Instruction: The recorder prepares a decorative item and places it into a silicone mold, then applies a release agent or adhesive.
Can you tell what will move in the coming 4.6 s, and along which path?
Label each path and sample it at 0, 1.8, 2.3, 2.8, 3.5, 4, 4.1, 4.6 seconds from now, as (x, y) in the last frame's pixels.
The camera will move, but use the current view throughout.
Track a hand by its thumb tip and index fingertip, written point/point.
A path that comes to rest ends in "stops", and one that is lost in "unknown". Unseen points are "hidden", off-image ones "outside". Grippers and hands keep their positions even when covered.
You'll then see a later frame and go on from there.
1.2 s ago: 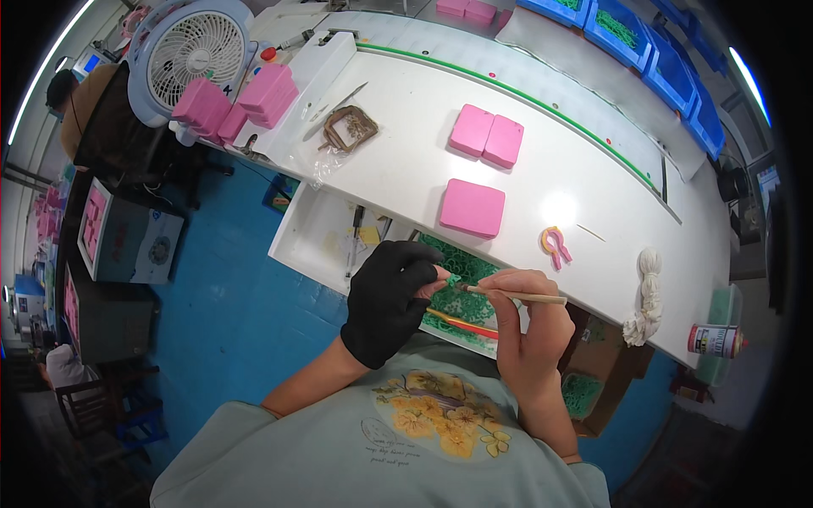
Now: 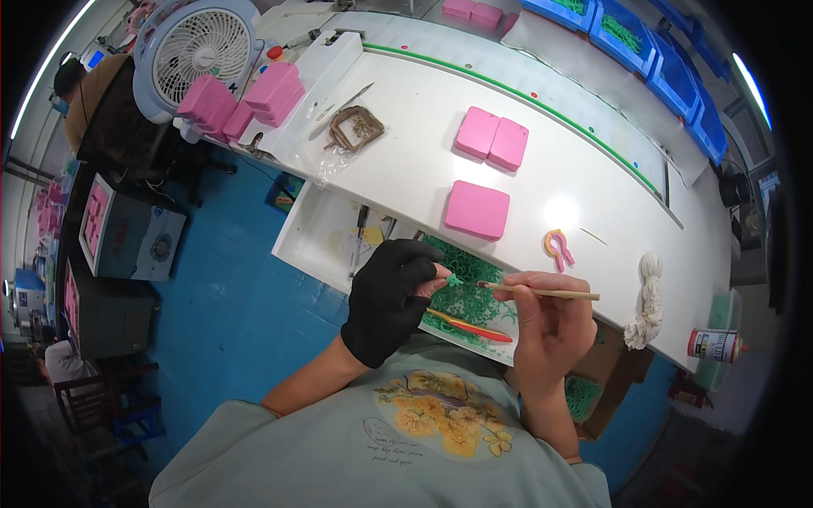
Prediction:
wooden-handled craft knife: (539, 292) (525, 294) (521, 298) (523, 294) (518, 304) (525, 313) (533, 310) (577, 295)
right hand: (517, 287)/(528, 278) (504, 290)/(515, 281) (499, 291)/(511, 284) (502, 291)/(515, 283) (491, 297)/(508, 291) (500, 304)/(522, 301) (515, 301)/(535, 300) (564, 290)/(580, 285)

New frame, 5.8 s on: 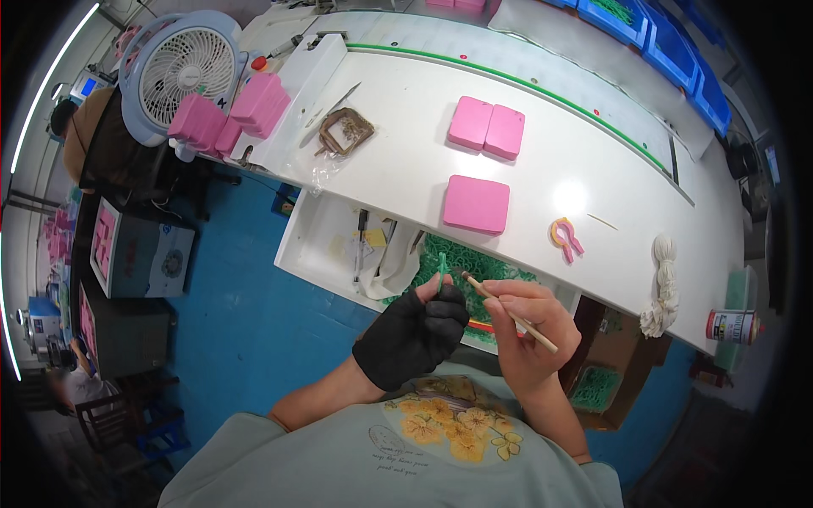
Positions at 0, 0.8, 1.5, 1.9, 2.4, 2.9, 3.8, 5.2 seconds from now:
green wax ring: (442, 271) (446, 273) (464, 278) (477, 276) (479, 302) (496, 304) (511, 319) (548, 264)
wooden-handled craft knife: (509, 311) (536, 301) (498, 288) (508, 294) (506, 309) (522, 314) (534, 313) (575, 299)
left hand: (431, 273)/(442, 280) (428, 275)/(445, 279) (445, 273)/(446, 273) (445, 281)/(444, 256) (470, 305)/(471, 293) (495, 331)/(494, 300) (510, 332)/(521, 317) (445, 233)/(449, 233)
right hand: (484, 301)/(503, 301) (509, 292)/(527, 291) (489, 293)/(495, 284) (497, 298)/(498, 298) (499, 309)/(495, 315) (514, 310)/(509, 321) (523, 311)/(514, 314) (569, 277)/(553, 291)

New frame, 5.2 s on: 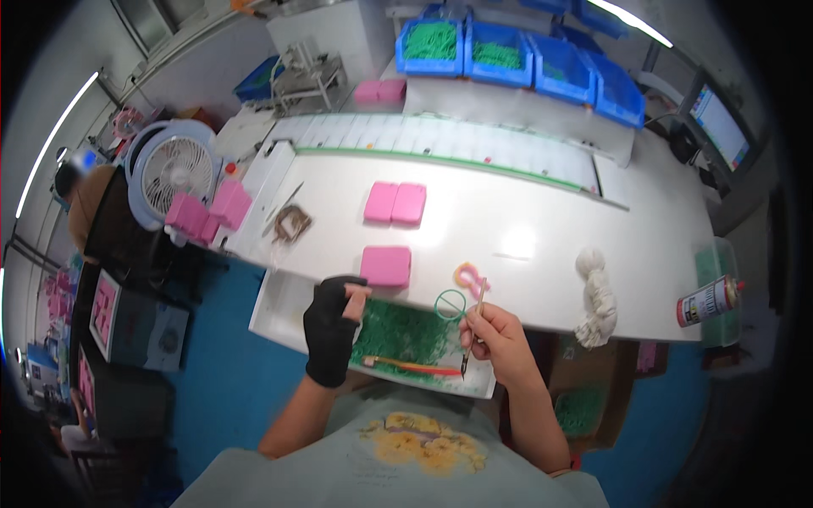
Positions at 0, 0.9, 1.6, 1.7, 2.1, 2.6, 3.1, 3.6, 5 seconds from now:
green wax ring: (450, 305) (504, 44) (696, 325) (665, 373) hidden hidden hidden hidden hidden
wooden-handled craft knife: (473, 328) (522, 62) (680, 350) (654, 392) (620, 378) (505, 251) (430, 234) stops
pink silicone mold: (386, 265) (383, 274) (390, 269) (386, 269) (384, 268) (392, 267) (388, 270) (384, 271) (397, 288)
left hand: (358, 294)/(363, 294) (394, 301)/(373, 257) (387, 296)/(374, 252) (384, 294)/(372, 251) (375, 289)/(369, 246) (386, 294)/(390, 239) (390, 299)/(375, 248) (394, 301)/(370, 257) (404, 318)/(397, 262)
right hand: (471, 312)/(460, 327) (517, 58)/(518, 67) (691, 341)/(684, 337) (660, 384)/(652, 383) (621, 368)/(613, 370) (501, 259)/(498, 252) (482, 263)/(486, 248) (446, 293)/(457, 279) (428, 279)/(424, 279)

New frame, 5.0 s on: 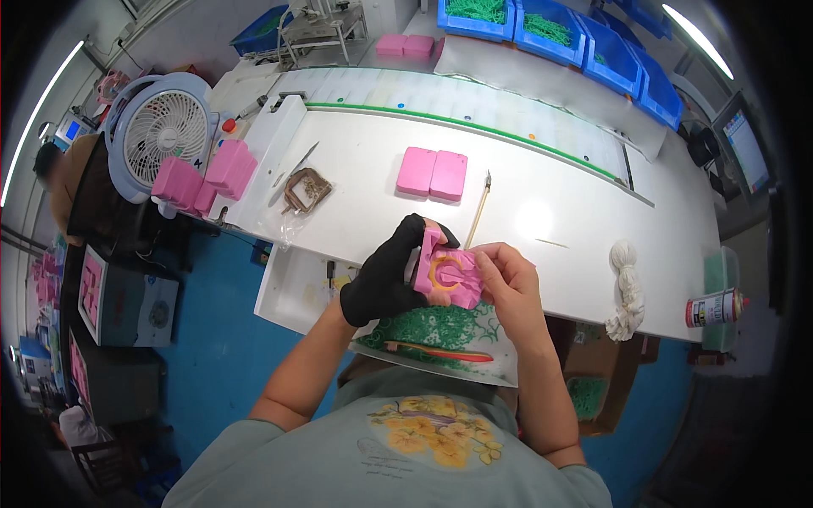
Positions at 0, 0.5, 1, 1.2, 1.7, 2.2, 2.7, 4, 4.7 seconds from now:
pink silicone mold: (446, 271) (430, 268) (434, 283) (440, 285) (409, 258) (406, 237) (476, 227) (593, 227) (595, 228)
knotted white cloth pouch: (625, 290) (625, 290) (625, 290) (622, 285) (515, 292) (625, 255) (626, 275) stops
aerosol spray can: (715, 309) (715, 309) (715, 309) (715, 309) (715, 309) (715, 309) (718, 307) (651, 307) (662, 315)
left hand: (453, 305)/(445, 238) (384, 234)/(460, 250) (419, 260)/(478, 292) (427, 264)/(483, 297) (409, 246)/(445, 280) (397, 220)/(450, 248) (462, 203)/(512, 242) (601, 219)/(590, 253) (611, 229)/(601, 202)
right hand: (475, 259)/(468, 258) (478, 279)/(474, 271) (618, 303)/(636, 281) (628, 296)/(642, 271) (548, 294)/(534, 274) (634, 270)/(638, 247) (720, 308)/(745, 329) (634, 320)/(663, 287) (641, 320)/(675, 291)

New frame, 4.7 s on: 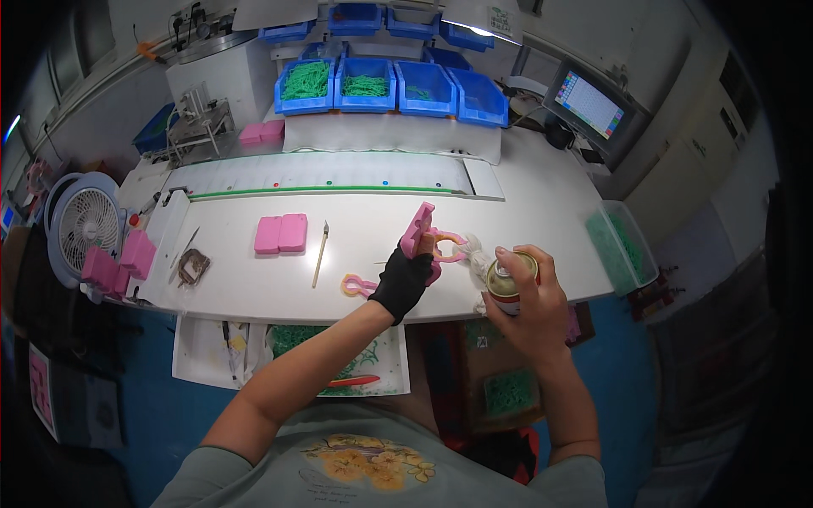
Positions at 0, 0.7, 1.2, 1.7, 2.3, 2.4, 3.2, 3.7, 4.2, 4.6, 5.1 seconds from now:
pink silicone mold: (426, 237) (263, 245) (261, 287) (260, 301) (267, 303) (255, 304) (238, 296) (237, 296) (267, 310) (271, 312) (286, 311)
aerosol spray can: (511, 281) (508, 308) (397, 288) (373, 285) (437, 266) (512, 230) (554, 240) (538, 239) stops
pink and yellow mold insert: (358, 286) (358, 286) (358, 286) (358, 286) (358, 286) (358, 286) (358, 286) (358, 286) (306, 303) (288, 309) (287, 313)
left hand: (435, 232)/(429, 215) (251, 236)/(292, 232) (248, 276)/(289, 270) (236, 295)/(290, 286) (242, 295)/(286, 289) (236, 298)/(276, 284) (219, 293)/(266, 279) (218, 290)/(266, 282) (248, 303)/(295, 292) (253, 305)/(300, 293) (263, 304)/(299, 295)
right hand: (491, 294)/(500, 253) (498, 301)/(515, 256) (404, 304)/(387, 256) (386, 305)/(366, 261) (443, 261)/(444, 201) (506, 211)/(533, 153) (571, 225)/(604, 217) (390, 298)/(392, 281) (325, 307)/(320, 298) (313, 319)/(301, 306) (316, 321)/(302, 309)

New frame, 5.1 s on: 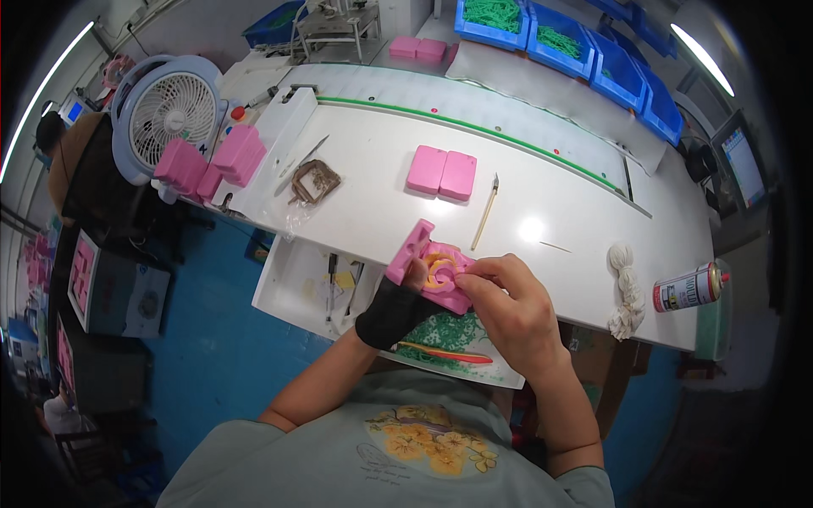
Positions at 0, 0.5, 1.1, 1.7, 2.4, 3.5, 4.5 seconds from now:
pink silicone mold: (432, 267) (430, 273) (437, 286) (432, 279) (425, 261) (423, 263) (435, 280)
left hand: (413, 255)/(447, 249) (424, 268)/(434, 251) (435, 277)/(445, 269) (428, 266)/(431, 231) (403, 245)/(463, 243) (404, 247)/(464, 245) (432, 267)/(462, 259)
right hand: (476, 296)/(468, 279) (458, 295)/(459, 280) (466, 267)/(461, 270) (462, 263)/(454, 263) (468, 275)/(466, 257) (471, 289)/(474, 282) (471, 298)/(468, 290)

